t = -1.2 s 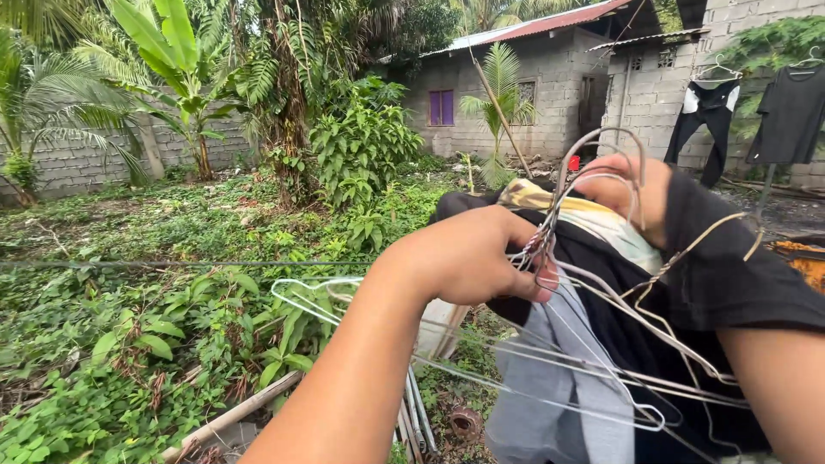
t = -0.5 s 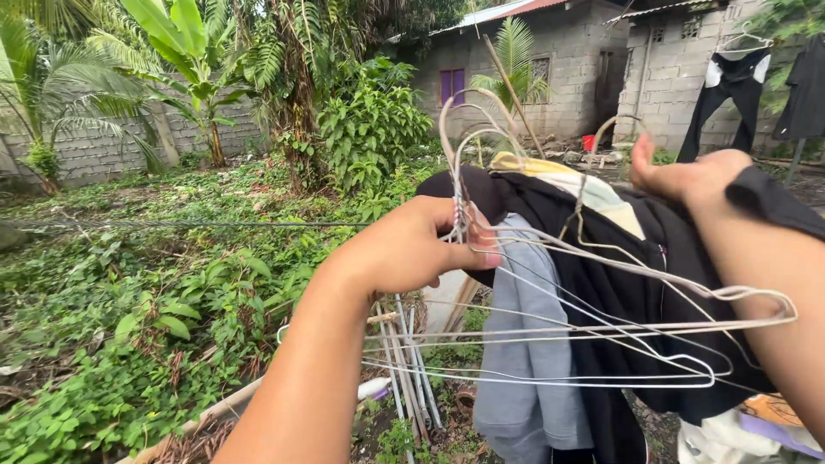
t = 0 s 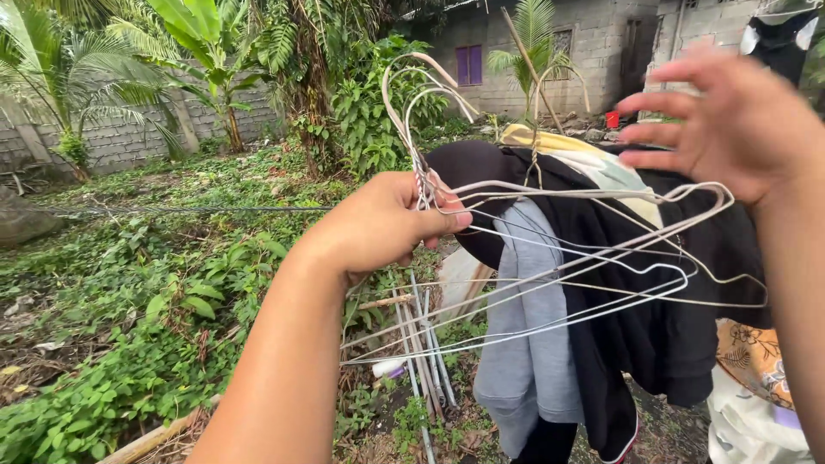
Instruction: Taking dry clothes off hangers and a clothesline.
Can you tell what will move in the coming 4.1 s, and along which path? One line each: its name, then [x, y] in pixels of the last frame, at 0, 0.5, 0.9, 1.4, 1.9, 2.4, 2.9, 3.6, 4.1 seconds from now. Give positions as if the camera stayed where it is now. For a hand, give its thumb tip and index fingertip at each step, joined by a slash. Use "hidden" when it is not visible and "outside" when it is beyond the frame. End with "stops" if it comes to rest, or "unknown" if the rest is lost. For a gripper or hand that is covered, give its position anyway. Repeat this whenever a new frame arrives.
bunch of wire hangers: [477, 271] [324, 330] [149, 393] [47, 400] [161, 379] [146, 422] [135, 415] [164, 436] [164, 436]
beige wire hanger: hidden hidden hidden hidden hidden hidden [170, 409] outside outside
left hand: [468, 225]/[461, 225] [364, 277]/[344, 267] [207, 322]/[206, 267] [110, 302]/[77, 275] [188, 323]/[164, 299] [186, 305]/[174, 319] [182, 276]/[189, 276] outside outside
right hand: [701, 50]/[644, 80] [389, 278]/[410, 248] [272, 325]/[297, 309] [186, 326]/[214, 288] [204, 334]/[209, 304] [212, 271]/[225, 267] [182, 272]/[211, 266] [301, 216]/[319, 216] [652, 197]/[674, 187]

